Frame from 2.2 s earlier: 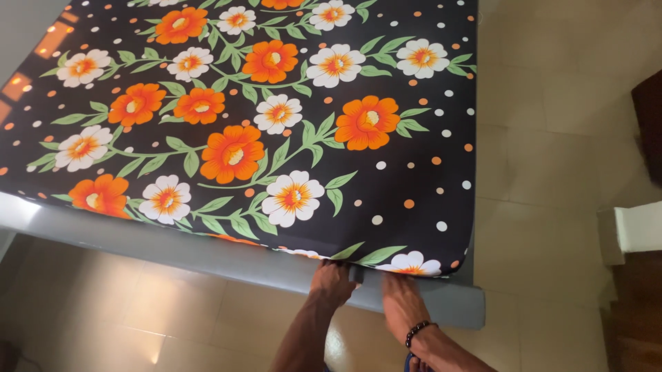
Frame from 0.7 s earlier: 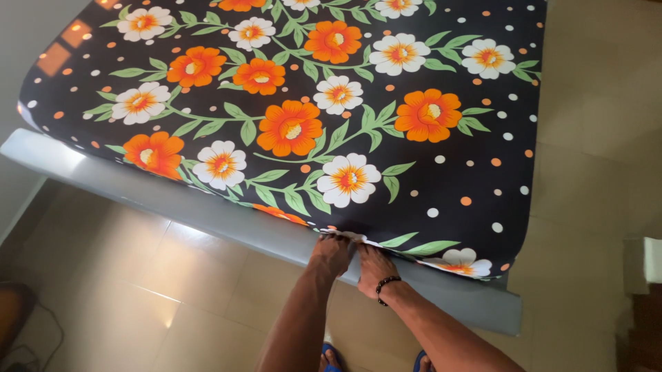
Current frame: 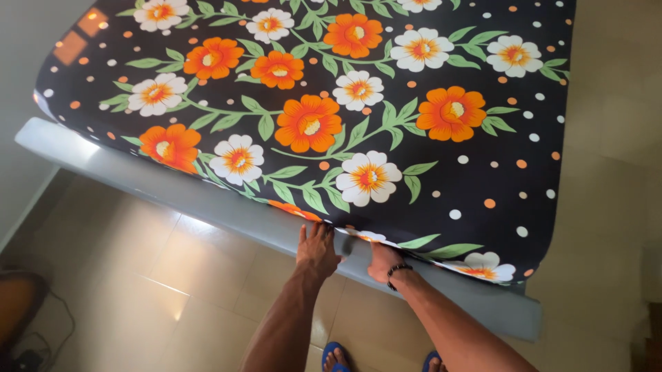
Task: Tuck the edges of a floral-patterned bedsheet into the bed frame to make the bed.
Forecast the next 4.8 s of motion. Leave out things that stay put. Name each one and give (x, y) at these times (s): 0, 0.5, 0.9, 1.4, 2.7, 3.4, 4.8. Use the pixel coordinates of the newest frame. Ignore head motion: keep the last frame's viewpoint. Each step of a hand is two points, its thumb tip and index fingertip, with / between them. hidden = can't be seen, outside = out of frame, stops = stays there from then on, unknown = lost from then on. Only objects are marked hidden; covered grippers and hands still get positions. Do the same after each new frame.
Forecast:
black floral bedsheet: (331, 112) (333, 114) (336, 116) (343, 113) (332, 100) (350, 113) (322, 114)
left hand: (343, 260)/(331, 224) (340, 259)/(333, 231) (332, 252)/(337, 239) (330, 248)/(335, 239) (302, 206)/(290, 180) (294, 218)/(295, 212) (251, 202)/(257, 199)
right hand: (374, 264)/(372, 243) (355, 270)/(349, 233) (351, 258)/(354, 254) (350, 257)/(347, 242) (338, 251)/(336, 228) (311, 234)/(315, 218) (286, 228)/(285, 207)

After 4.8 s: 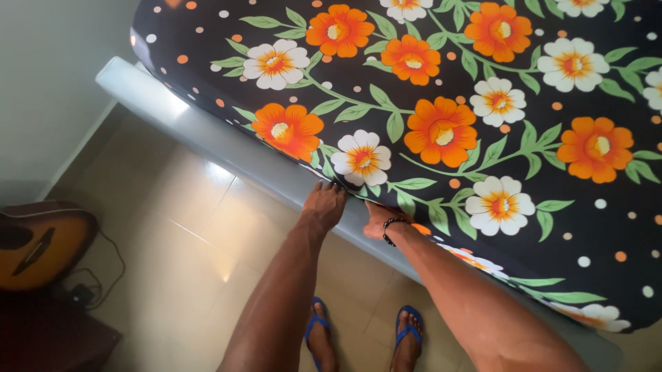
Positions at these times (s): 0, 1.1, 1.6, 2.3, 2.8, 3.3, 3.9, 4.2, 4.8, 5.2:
black floral bedsheet: (440, 119) (435, 112) (437, 114) (441, 97) (441, 95) (435, 99) (410, 70) (411, 67) (397, 54) (385, 42)
left hand: (341, 198)/(343, 194) (331, 215)/(349, 194) (330, 228)/(351, 200) (321, 215)/(331, 186) (312, 204)/(315, 177) (310, 204)/(316, 180) (286, 165)/(288, 144) (290, 169)/(293, 148) (260, 168)/(258, 147) (247, 153)/(250, 132)
right hand: (372, 231)/(366, 205) (355, 225)/(356, 194) (374, 234)/(375, 216) (355, 190)/(362, 153) (345, 207)/(340, 168) (346, 195)/(319, 170) (332, 183)/(320, 164) (324, 187)/(321, 174) (313, 179)/(301, 164) (305, 178)/(301, 164)

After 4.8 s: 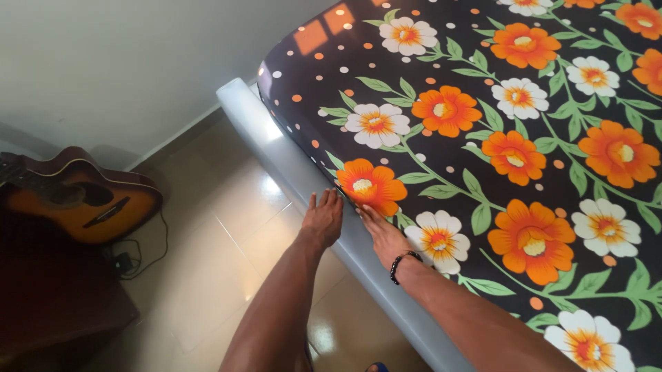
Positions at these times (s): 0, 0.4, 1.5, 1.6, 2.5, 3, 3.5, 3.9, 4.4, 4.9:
black floral bedsheet: (507, 160) (498, 145) (459, 119) (456, 116) (432, 97) (415, 81) (423, 67) (404, 59) (382, 53) (379, 55)
left hand: (335, 217)/(338, 196) (327, 199)/(335, 180) (305, 167)/(311, 154) (301, 162)/(308, 146) (289, 148)/(293, 141) (274, 140)/(277, 132) (271, 133)/(271, 127) (258, 122)/(258, 115) (245, 113)/(247, 107) (242, 107)/(248, 98)
right hand: (384, 246)/(374, 226) (375, 242)/(373, 225) (342, 190)/(334, 174) (341, 189)/(335, 174) (304, 157)/(306, 145) (287, 127)/(276, 103) (288, 128)/(277, 117) (285, 139)/(285, 129) (255, 105)/(254, 93) (266, 122)/(264, 113)

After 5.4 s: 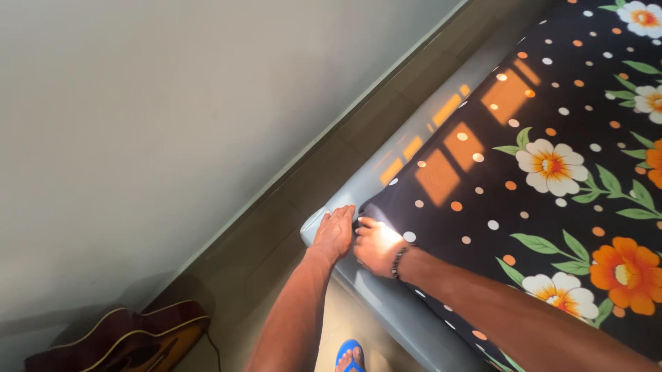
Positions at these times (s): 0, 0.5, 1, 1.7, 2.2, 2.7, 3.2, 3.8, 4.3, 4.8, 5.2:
black floral bedsheet: (553, 191) (562, 196) (561, 189) (559, 175) (573, 154) (545, 145) (531, 161) (558, 177) (553, 175) (542, 167) (567, 157)
left hand: (346, 227)/(351, 206) (350, 225)/(351, 220) (351, 234)/(355, 219) (351, 226)/(346, 232) (357, 206)/(356, 212) (332, 219)/(332, 209) (334, 210)/(339, 202) (335, 215)/(328, 216) (338, 199)/(342, 198) (326, 206)/(339, 198) (327, 212)/(328, 211)
right hand: (365, 263)/(370, 255) (367, 189)/(379, 192) (357, 226)/(359, 224) (355, 203)/(364, 203) (358, 201)/(363, 202) (345, 204)/(351, 204) (333, 211)/(337, 210) (331, 211)/(330, 208) (336, 212)/(344, 209) (328, 211)/(331, 211) (329, 210)/(330, 209)

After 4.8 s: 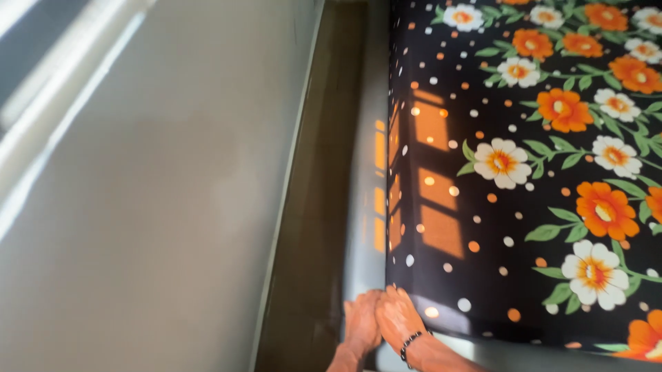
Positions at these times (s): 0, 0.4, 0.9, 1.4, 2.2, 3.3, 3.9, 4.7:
black floral bedsheet: (528, 170) (540, 155) (542, 146) (533, 153) (530, 165) (508, 188) (513, 194) (534, 201)
left hand: (382, 311)/(385, 294) (381, 312)/(380, 310) (376, 315)/(382, 315) unknown

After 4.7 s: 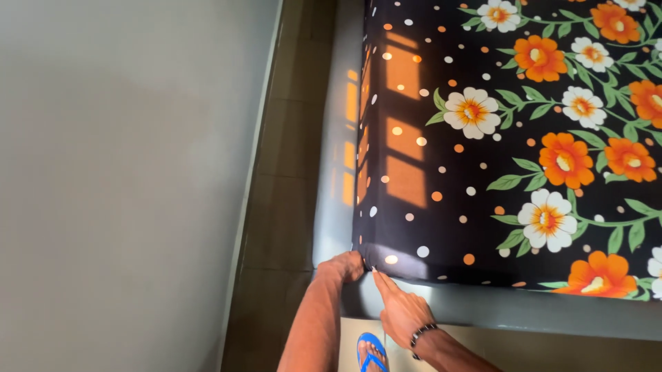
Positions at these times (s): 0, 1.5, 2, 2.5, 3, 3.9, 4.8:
black floral bedsheet: (512, 145) (540, 130) (570, 122) (609, 118) (634, 131) stops
left hand: (358, 269)/(356, 270) (362, 270)/(365, 272) (380, 220)/(372, 207) (416, 218)/(396, 192) (491, 227)/(474, 189) (569, 250)/(571, 213) (598, 259)/(595, 219)
right hand: (390, 310)/(380, 270) (410, 313)/(397, 284) (449, 204)/(469, 177) (433, 232)/(448, 195) (547, 235)/(595, 228) (570, 229)/(578, 209) (609, 251)/(644, 242)

